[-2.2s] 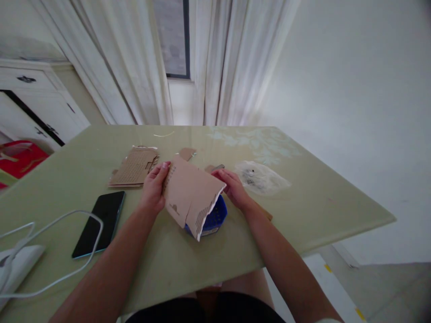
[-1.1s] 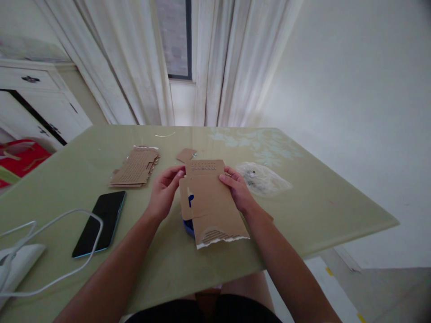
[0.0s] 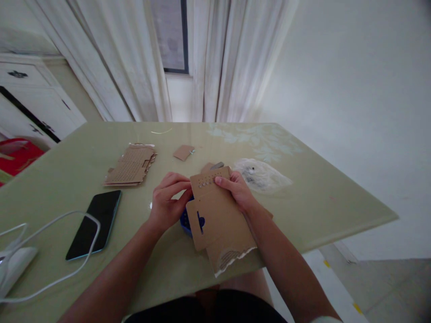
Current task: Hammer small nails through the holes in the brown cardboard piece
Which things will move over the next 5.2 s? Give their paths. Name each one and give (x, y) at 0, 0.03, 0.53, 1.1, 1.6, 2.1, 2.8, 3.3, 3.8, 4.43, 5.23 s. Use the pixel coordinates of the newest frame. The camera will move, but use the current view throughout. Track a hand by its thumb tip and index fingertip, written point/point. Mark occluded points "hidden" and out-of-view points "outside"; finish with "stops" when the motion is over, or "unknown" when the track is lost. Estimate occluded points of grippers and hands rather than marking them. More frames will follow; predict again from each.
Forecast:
brown cardboard piece with rows of holes: (219, 218) (219, 218) (217, 211) (216, 219) (216, 213) (222, 202) (221, 214) (220, 225) (216, 214) (216, 226) (211, 218)
left hand: (193, 185)/(195, 190) (193, 185)/(195, 190) (187, 180)/(194, 170) (195, 184)/(197, 186) (182, 180)/(186, 178) (167, 179)/(165, 182) (189, 177)/(192, 174) (196, 192)/(198, 197) (182, 177)/(191, 167) (199, 186)/(202, 187) unknown
right hand: (215, 178)/(211, 180) (215, 179)/(211, 180) (215, 173)/(212, 177) (213, 179)/(212, 185) (216, 173)/(214, 179) (220, 168)/(217, 172) (221, 174)/(216, 177) (215, 187)/(211, 187) (218, 174)/(217, 182) (212, 183)/(211, 192) (214, 177)/(212, 186)

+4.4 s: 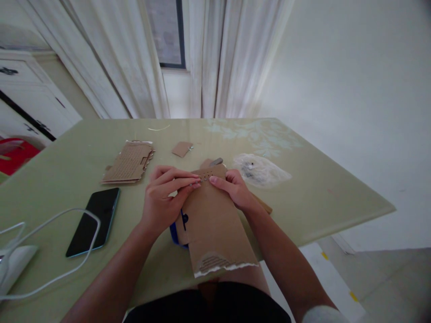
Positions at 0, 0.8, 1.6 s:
brown cardboard piece with rows of holes: (214, 222) (210, 214) hidden

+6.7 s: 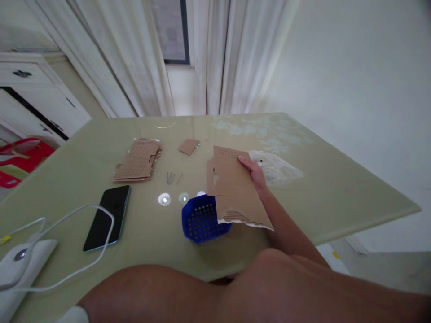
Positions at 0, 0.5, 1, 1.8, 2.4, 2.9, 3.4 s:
brown cardboard piece with rows of holes: (236, 188) (236, 188) (234, 186) (239, 208) (238, 210) (233, 198) (229, 209)
right hand: (237, 157)/(234, 157) (238, 156)/(234, 158) (239, 155)/(233, 157) (241, 163)/(233, 163) (240, 165)/(233, 166) (237, 159)/(232, 160) (228, 167)/(228, 169)

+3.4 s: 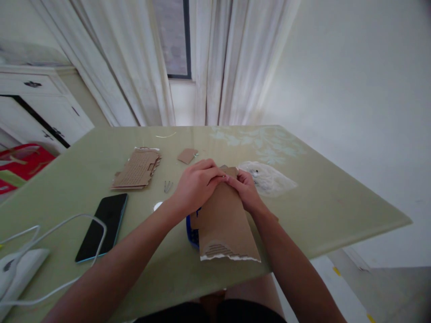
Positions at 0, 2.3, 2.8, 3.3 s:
brown cardboard piece with rows of holes: (224, 218) (227, 204) (230, 208) (239, 220)
right hand: (224, 177)/(224, 179) (234, 170)/(231, 169) (233, 170)/(231, 170) (233, 169)/(228, 168)

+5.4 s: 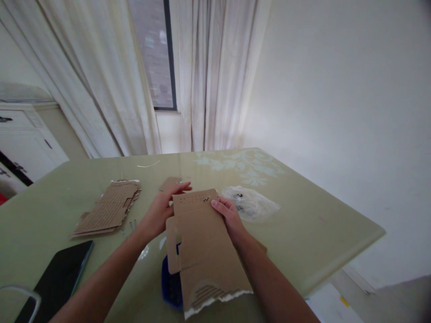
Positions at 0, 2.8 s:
brown cardboard piece with rows of holes: (204, 249) (216, 233)
bunch of small nails: (133, 225) (151, 222)
left hand: (188, 195)/(191, 188) (147, 214)/(149, 213)
right hand: (212, 201)/(210, 208) (218, 194)/(214, 198)

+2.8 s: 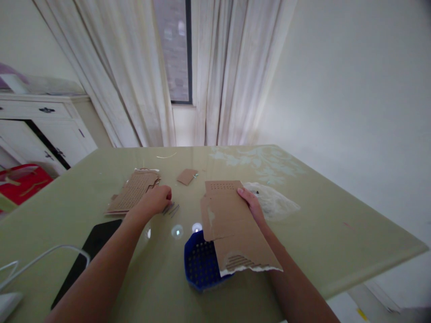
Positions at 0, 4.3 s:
brown cardboard piece with rows of holes: (233, 226) (259, 247)
left hand: (166, 202)/(168, 201) (180, 199)/(192, 195)
right hand: (237, 188)/(232, 192) (249, 202)/(247, 204)

